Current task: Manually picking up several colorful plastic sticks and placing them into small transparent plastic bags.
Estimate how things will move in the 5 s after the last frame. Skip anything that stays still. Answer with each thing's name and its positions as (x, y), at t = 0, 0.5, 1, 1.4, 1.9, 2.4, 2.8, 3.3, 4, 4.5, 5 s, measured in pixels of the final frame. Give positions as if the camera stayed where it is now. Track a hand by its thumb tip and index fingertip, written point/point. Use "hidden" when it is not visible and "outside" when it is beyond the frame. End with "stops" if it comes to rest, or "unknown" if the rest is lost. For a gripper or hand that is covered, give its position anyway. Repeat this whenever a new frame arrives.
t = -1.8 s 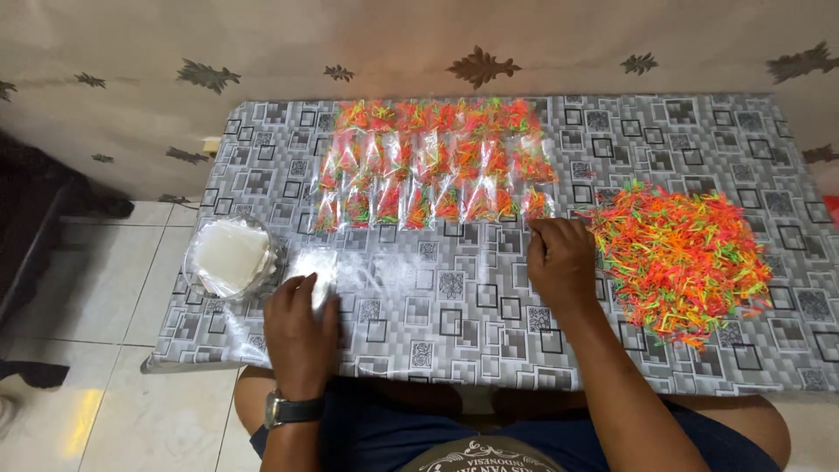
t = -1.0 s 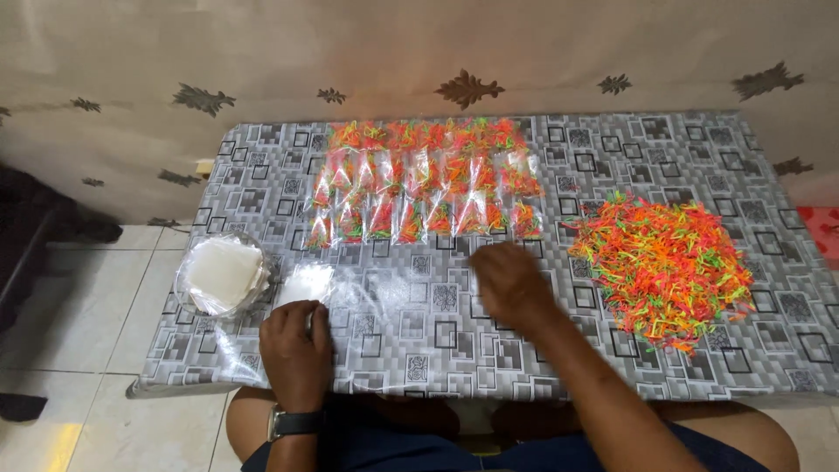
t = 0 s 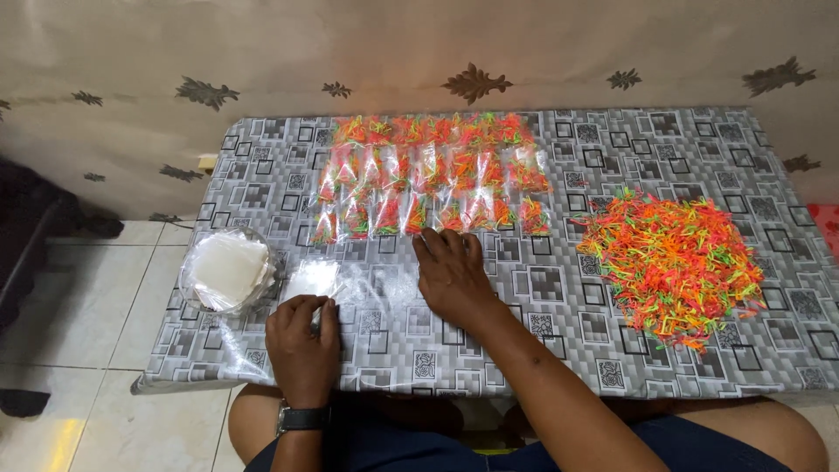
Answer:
small transparent plastic bag: (313, 282) (311, 280) (321, 286) (467, 267) (482, 273) (485, 274) (490, 266) (485, 266) (489, 255) (496, 258) (493, 261)
left hand: (332, 306)/(324, 302) (323, 307)/(318, 300) (333, 310)/(330, 297) (461, 276)/(465, 265) (476, 278)/(479, 264) (472, 272)/(477, 269) (484, 280)/(475, 249) (470, 274)/(472, 244) (492, 276)/(483, 227) (505, 283)/(490, 235) (496, 280)/(493, 244)
right hand: (424, 270)/(418, 239) (426, 267)/(427, 242) (468, 261)/(472, 238) (511, 248)/(535, 224) (495, 268)/(497, 261) (497, 263)/(506, 259) (510, 265)/(512, 252) (497, 275)/(494, 264) (487, 265)/(477, 262) (506, 264)/(488, 258) (513, 264)/(499, 253)

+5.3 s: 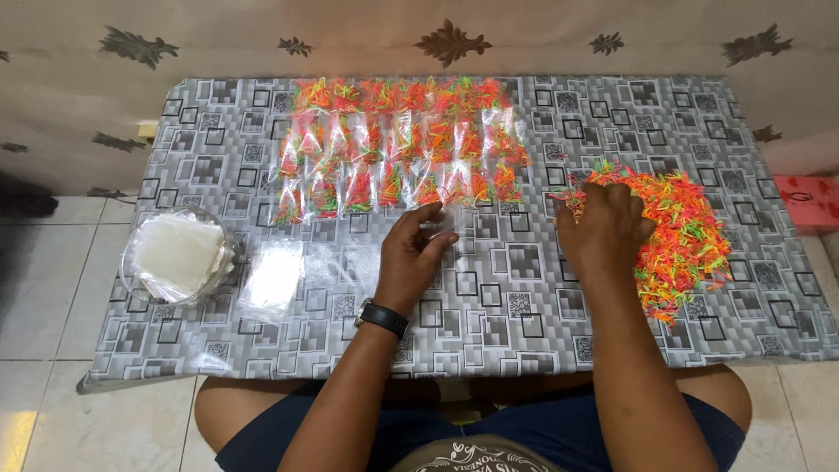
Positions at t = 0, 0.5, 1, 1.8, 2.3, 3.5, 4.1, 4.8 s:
pinch of colorful plastic sticks: hidden (598, 199) (469, 208) (459, 200) (466, 197) (497, 202) (459, 203) (441, 235)
right hand: (562, 210)/(581, 195) (586, 203)/(586, 196) (474, 217)/(470, 205) (474, 212)/(464, 201) (483, 203)/(467, 190) (499, 214)/(506, 200) (464, 209)/(468, 204) (496, 208)/(489, 202)

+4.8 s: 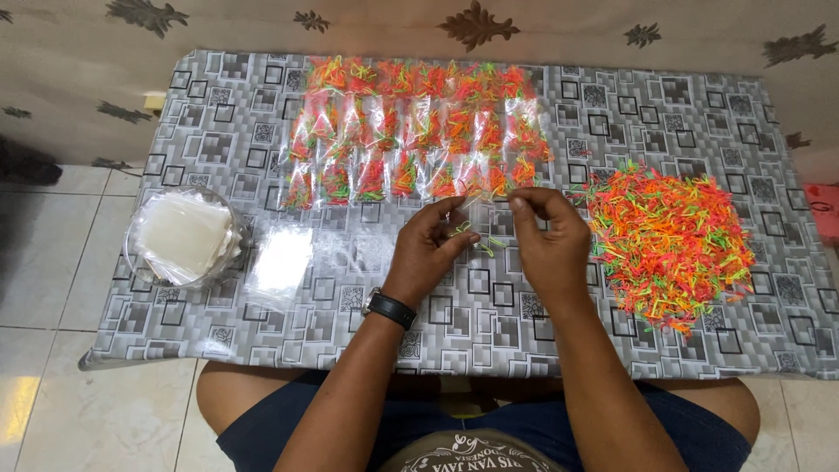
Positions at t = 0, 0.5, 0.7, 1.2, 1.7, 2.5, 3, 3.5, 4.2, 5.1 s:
small transparent plastic bag: (468, 215) (468, 213) (467, 215) (468, 212) (465, 214) (469, 212) (473, 208) (471, 209) (480, 208) (476, 197)
pinch of colorful plastic sticks: (459, 228) (461, 224) (460, 225) (462, 222) (461, 222) (463, 219) (467, 215) (466, 217) (475, 218) (472, 208)
pinch of colorful plastic sticks: hidden hidden hidden hidden hidden hidden hidden hidden (628, 216) (599, 168)
left hand: (475, 237)/(462, 199) (472, 235)/(456, 198) (472, 236)/(456, 200) (472, 233)/(456, 198) (469, 232)/(453, 198) (472, 229)/(453, 196) (476, 227)/(461, 194) (473, 232)/(461, 196) (494, 238)/(472, 188) (484, 221)/(473, 180)
right hand: (521, 205)/(514, 198) (616, 241)/(616, 230) (607, 244)/(606, 233) (594, 247)/(594, 236) (582, 250)/(585, 239) (581, 245)/(584, 233) (634, 227)/(634, 213) (638, 254)/(642, 247) (624, 224)/(620, 216) (587, 181)/(595, 167)

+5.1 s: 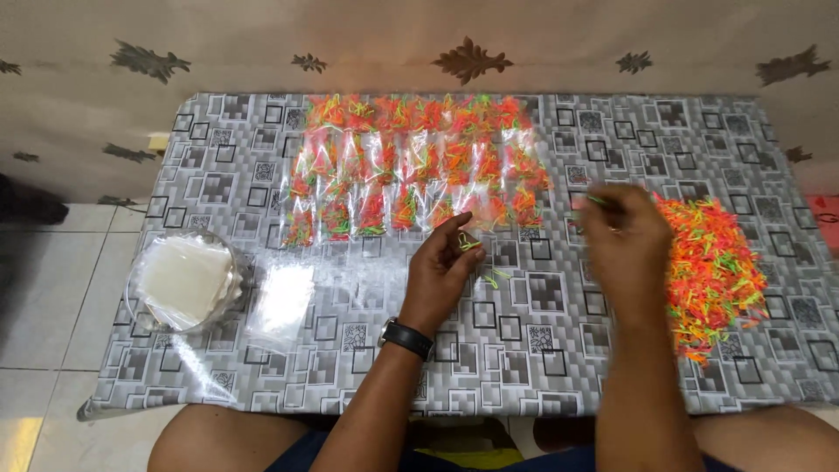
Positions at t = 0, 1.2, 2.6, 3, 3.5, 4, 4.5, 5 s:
pinch of colorful plastic sticks: (594, 199) (513, 214) (474, 242) (487, 247) (482, 248) hidden hidden hidden
left hand: (481, 255)/(468, 215) (481, 257)/(471, 218) (471, 247)/(463, 229) (477, 255)/(471, 238) (475, 254)/(471, 236) (479, 258)/(471, 233) (480, 264)/(476, 241) (477, 258)/(470, 236)
right hand: (583, 212)/(590, 199) (513, 224)/(510, 213) (498, 276)/(498, 273) (535, 233)/(532, 235) (520, 220)/(508, 224) (511, 266)/(510, 264) (497, 225)/(500, 228) (493, 260)/(489, 258)

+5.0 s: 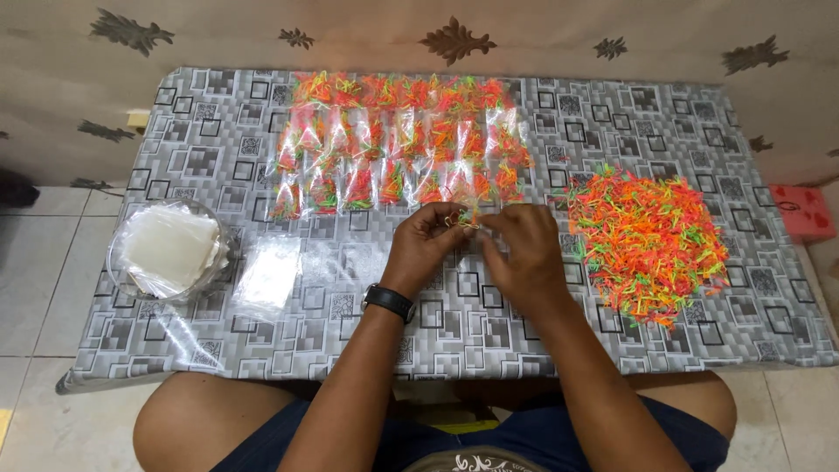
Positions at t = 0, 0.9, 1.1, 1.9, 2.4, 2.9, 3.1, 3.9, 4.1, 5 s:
small transparent plastic bag: (468, 214) (475, 212) (476, 212) (469, 210) (463, 209) (466, 210) (471, 215) (470, 213) (466, 208) (433, 199)
pinch of colorful plastic sticks: hidden hidden hidden hidden (646, 239) (643, 235) (556, 203) (481, 196) (480, 196) hidden
left hand: (467, 229)/(461, 208) (473, 232)/(471, 209) (474, 232)/(472, 208) (469, 226)/(462, 204) (460, 226)/(458, 208) (464, 229)/(462, 208) (470, 234)/(468, 210) (470, 238)/(470, 212) (466, 230)/(461, 205) (429, 208)/(423, 188)
right hand: (484, 227)/(481, 224) (490, 200)/(486, 200) (493, 191)/(486, 196) (538, 215)/(535, 203) (642, 246)/(644, 239) (640, 237)/(642, 233) (562, 212)/(565, 203) (490, 197)/(480, 194) (503, 187)/(488, 182) (451, 255)/(454, 226)

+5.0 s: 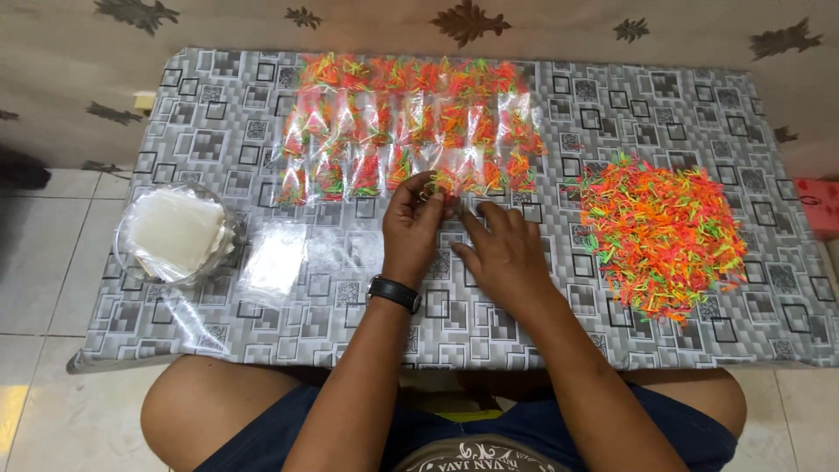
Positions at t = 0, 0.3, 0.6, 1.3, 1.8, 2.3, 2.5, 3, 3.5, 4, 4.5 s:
small transparent plastic bag: (442, 187) (447, 189) (449, 189) (447, 189) (459, 198) (465, 198) (466, 199) (467, 196) (465, 195) (453, 189) (454, 192)
pinch of colorful plastic sticks: hidden hidden hidden (601, 241) (587, 218) (479, 179) (475, 181) (473, 192) hidden hidden hidden
left hand: (438, 196)/(432, 176) (444, 199)/(439, 179) (445, 198)/(441, 180) (444, 200)/(441, 181) (460, 211)/(458, 188) (464, 219)/(467, 198) (464, 220)/(467, 198) (464, 217)/(466, 194) (459, 211)/(460, 189) (451, 202)/(446, 190) (464, 208)/(459, 198)
right hand: (459, 245)/(463, 215) (516, 256)/(512, 242) (499, 267)/(500, 237) (604, 248)/(610, 239) (589, 226)/(589, 219) (487, 180)/(481, 176) (489, 180)/(478, 179) (509, 180)/(493, 174) (522, 243)/(528, 225) (516, 254)/(523, 247) (502, 235)/(506, 238)

